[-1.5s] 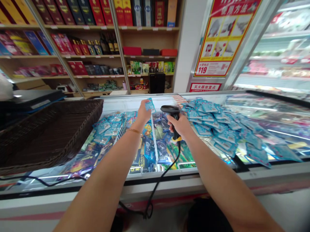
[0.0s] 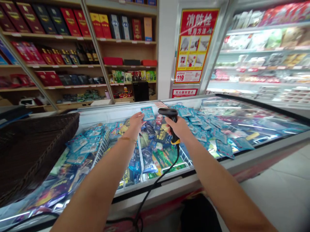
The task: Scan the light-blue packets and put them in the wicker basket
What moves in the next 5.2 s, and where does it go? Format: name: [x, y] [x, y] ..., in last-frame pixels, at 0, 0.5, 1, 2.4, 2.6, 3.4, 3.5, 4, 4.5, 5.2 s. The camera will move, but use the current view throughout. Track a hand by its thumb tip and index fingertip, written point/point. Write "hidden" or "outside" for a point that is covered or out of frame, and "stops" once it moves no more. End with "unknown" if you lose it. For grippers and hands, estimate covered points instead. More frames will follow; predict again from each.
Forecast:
black corded barcode scanner: [170, 117] [211, 114] [174, 115] [153, 125] [151, 127] [154, 127] [156, 125] [204, 120] [194, 119] [150, 123]
light-blue packet: hidden hidden hidden [136, 119] [135, 119] [134, 118] [137, 119] [180, 110] hidden hidden
right hand: [163, 118]/[167, 122] [203, 113]/[206, 117] [167, 115]/[171, 119] [148, 130]/[153, 132] [147, 132]/[152, 135] [149, 132]/[153, 135] [152, 129]/[156, 131] [195, 121]/[199, 125] [186, 121]/[190, 124] [144, 125]/[149, 127]

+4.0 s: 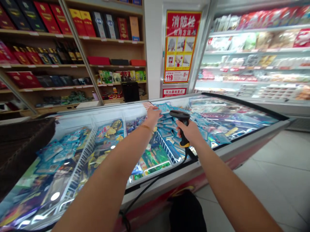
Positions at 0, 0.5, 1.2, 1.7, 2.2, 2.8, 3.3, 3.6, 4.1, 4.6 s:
black corded barcode scanner: [182, 119] [173, 119] [131, 124] [133, 129] [133, 128] [133, 127] [132, 128] [132, 130] [128, 131] [128, 131]
light-blue packet: hidden hidden hidden hidden hidden [119, 132] [118, 126] [113, 126] [112, 124] [111, 124]
left hand: [162, 110]/[158, 108] [154, 113]/[154, 110] [75, 141]/[74, 134] [67, 151]/[66, 144] unknown
right hand: [174, 121]/[178, 124] [166, 121]/[170, 123] [124, 127]/[130, 129] [128, 132]/[132, 134] [127, 132]/[132, 133] [127, 131]/[131, 132] [127, 132]/[132, 134] [126, 134]/[132, 135] [124, 137]/[129, 139] [124, 137]/[129, 139]

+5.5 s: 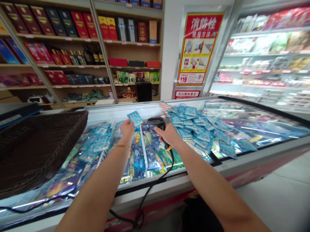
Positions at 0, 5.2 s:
black corded barcode scanner: [159, 124] [179, 118]
right hand: [155, 127]/[158, 130] [173, 120]/[176, 124]

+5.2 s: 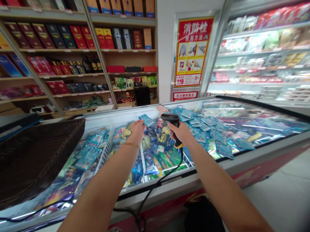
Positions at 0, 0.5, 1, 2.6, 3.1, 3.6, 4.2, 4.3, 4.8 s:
black corded barcode scanner: [173, 122] [204, 116] [183, 117] [153, 131] [154, 131] [153, 130] [149, 132] stops
light-blue packet: [146, 120] [171, 115] hidden hidden hidden hidden hidden hidden hidden
light-blue packet: hidden hidden hidden [97, 123] [128, 125] [133, 127] [129, 125] stops
left hand: [145, 120]/[140, 121] [171, 109]/[168, 109] [160, 113]/[158, 112] [92, 122]/[91, 119] [126, 125]/[125, 127] [130, 128]/[129, 125] [129, 129]/[128, 128] stops
right hand: [167, 124]/[171, 127] [196, 116]/[200, 121] [176, 119]/[180, 122] [148, 134]/[152, 136] [148, 133]/[152, 135] [148, 133]/[152, 135] [145, 137]/[150, 138] [143, 140]/[148, 141] [145, 140]/[148, 142]

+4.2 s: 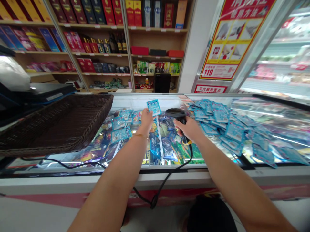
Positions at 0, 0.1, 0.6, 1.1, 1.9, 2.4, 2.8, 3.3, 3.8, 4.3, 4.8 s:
black corded barcode scanner: [178, 117] [177, 117] [177, 117] [178, 117] [246, 113] [213, 109] [176, 107] [177, 115] [175, 115] [173, 116] [172, 116]
light-blue packet: [154, 108] [154, 108] [154, 108] [154, 108] [216, 102] hidden hidden hidden hidden hidden hidden
light-blue packet: hidden hidden hidden hidden hidden hidden hidden [125, 130] [140, 119] [153, 109] [153, 109]
left hand: [153, 112]/[152, 110] [153, 112]/[152, 109] [154, 112]/[152, 110] [154, 113]/[152, 110] [216, 102]/[210, 101] [171, 108]/[170, 106] [121, 134]/[122, 126] [135, 121]/[130, 116] unknown
right hand: [172, 121]/[177, 123] [171, 123]/[176, 125] [173, 124]/[177, 126] [173, 122]/[178, 125] [236, 114]/[240, 118] [204, 110]/[208, 114] [171, 109]/[173, 113] [171, 117]/[175, 119] [169, 118]/[173, 120] [168, 121]/[172, 125] [169, 122]/[172, 126]

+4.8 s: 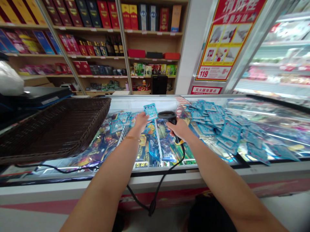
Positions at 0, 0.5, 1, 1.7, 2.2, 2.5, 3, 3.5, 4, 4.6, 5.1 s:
black corded barcode scanner: [170, 118] [170, 118] [169, 118] [212, 105] [245, 110] [221, 107] [174, 111] [178, 116] [175, 117] [171, 119] [171, 119]
light-blue packet: [151, 111] [150, 111] [149, 111] [180, 103] [210, 104] hidden hidden hidden hidden hidden hidden
light-blue packet: hidden hidden hidden hidden hidden hidden hidden [126, 120] [150, 110] stops
left hand: [152, 115]/[150, 115] [152, 115]/[150, 115] [151, 116]/[150, 114] [178, 104]/[175, 102] [208, 101]/[207, 100] [181, 105]/[182, 103] unknown
right hand: [166, 124]/[170, 127] [166, 124]/[170, 128] [165, 125]/[169, 128] [204, 108]/[208, 111] [235, 110]/[238, 113] [212, 109]/[216, 111] [169, 114]/[172, 116] [171, 118]/[175, 120] [168, 121]/[173, 123] [167, 125]/[171, 126] [167, 125]/[171, 127]

